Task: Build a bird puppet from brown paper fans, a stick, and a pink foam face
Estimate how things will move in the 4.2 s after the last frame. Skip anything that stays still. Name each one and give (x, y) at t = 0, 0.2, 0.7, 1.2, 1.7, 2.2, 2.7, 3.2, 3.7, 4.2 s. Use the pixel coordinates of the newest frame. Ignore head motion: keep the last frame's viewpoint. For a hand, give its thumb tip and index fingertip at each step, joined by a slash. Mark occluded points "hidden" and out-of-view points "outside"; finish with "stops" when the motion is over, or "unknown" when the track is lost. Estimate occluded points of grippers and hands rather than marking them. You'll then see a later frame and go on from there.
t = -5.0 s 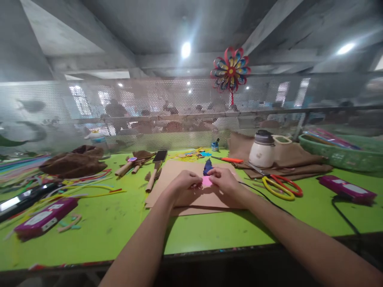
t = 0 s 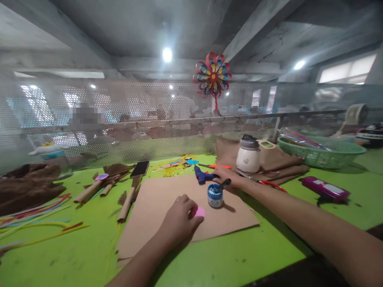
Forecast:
small blue paint jar: (215, 196) (215, 196) (215, 191) (209, 190) (205, 194) stops
black pen with blue-painted tip: (223, 185) (223, 185) (222, 180) (214, 176) (215, 174) (216, 174) (219, 178) (213, 190) (212, 195) (209, 196)
left hand: (201, 216)/(195, 216) (204, 216)/(199, 214) (207, 214)/(201, 210) (207, 217)/(202, 213) (206, 219)/(202, 214) (206, 220)/(203, 216) (204, 222)/(202, 211) (205, 224)/(201, 214) stops

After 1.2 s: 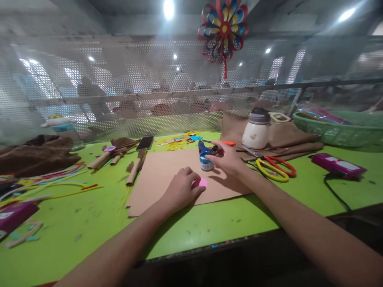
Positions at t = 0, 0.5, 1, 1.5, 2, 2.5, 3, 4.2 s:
black pen with blue-painted tip: (213, 150) (214, 148) (215, 147) (218, 151) (210, 162) (209, 166) (206, 168) (206, 169)
right hand: (206, 158)/(209, 147) (212, 143)/(215, 149) (217, 137)/(221, 146) (228, 128)/(230, 144) (214, 140)/(216, 154) (207, 151)/(216, 165) (204, 156)/(212, 167) (203, 158)/(212, 168)

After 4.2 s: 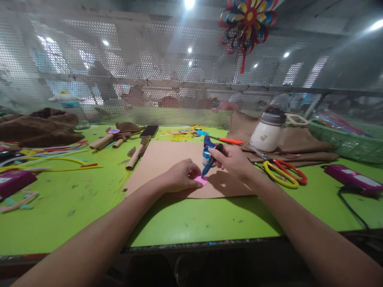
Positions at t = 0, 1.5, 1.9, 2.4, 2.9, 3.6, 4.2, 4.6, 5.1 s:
black pen with blue-painted tip: (211, 161) (212, 161) (212, 161) (212, 161) (212, 161) (216, 155) (219, 142) (217, 144) (212, 156)
right hand: (209, 149)/(217, 162) (210, 150)/(216, 162) (210, 150)/(215, 162) (210, 150)/(214, 161) (211, 150)/(215, 162) (217, 142)/(220, 154) (217, 134)/(222, 146) (216, 134)/(221, 146) (214, 141)/(219, 156)

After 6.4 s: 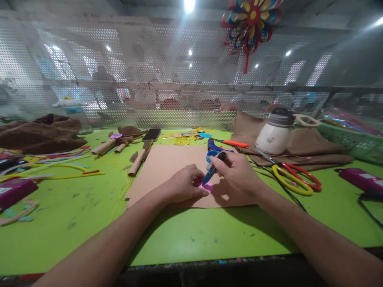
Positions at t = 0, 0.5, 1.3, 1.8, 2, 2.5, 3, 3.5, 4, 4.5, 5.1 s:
black pen with blue-painted tip: (214, 168) (214, 169) (214, 168) (213, 168) (214, 169) (214, 169) (214, 169) (215, 168) (225, 162) (228, 141) (221, 148)
right hand: (212, 159)/(219, 172) (211, 159)/(217, 171) (212, 158)/(218, 171) (212, 158)/(218, 172) (211, 159)/(218, 172) (212, 158)/(217, 171) (212, 158)/(218, 171) (213, 157)/(220, 170) (224, 147)/(229, 161) (231, 129)/(233, 141) (217, 142)/(221, 153)

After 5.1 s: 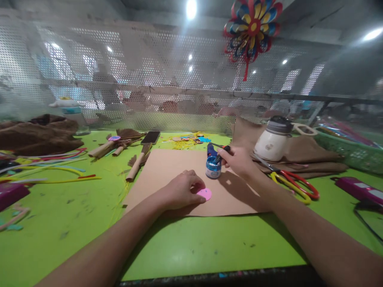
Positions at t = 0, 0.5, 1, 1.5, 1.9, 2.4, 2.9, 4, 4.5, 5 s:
black pen with blue-painted tip: (221, 155) (234, 153) (217, 172) (215, 174) stops
right hand: (218, 149)/(222, 160) (240, 138)/(240, 152) (216, 161)/(226, 176) (214, 164)/(222, 178) (213, 165)/(220, 177) stops

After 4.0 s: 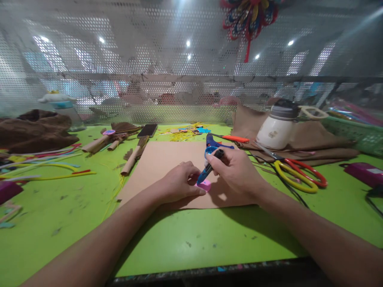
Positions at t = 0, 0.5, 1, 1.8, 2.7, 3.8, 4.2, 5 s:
left hand: (207, 191)/(195, 185) (206, 191)/(196, 185) (207, 192)/(196, 186) (206, 192)/(196, 185) (206, 193)/(197, 184) (201, 210)/(198, 210) (204, 213)/(196, 214) (205, 213)/(200, 210)

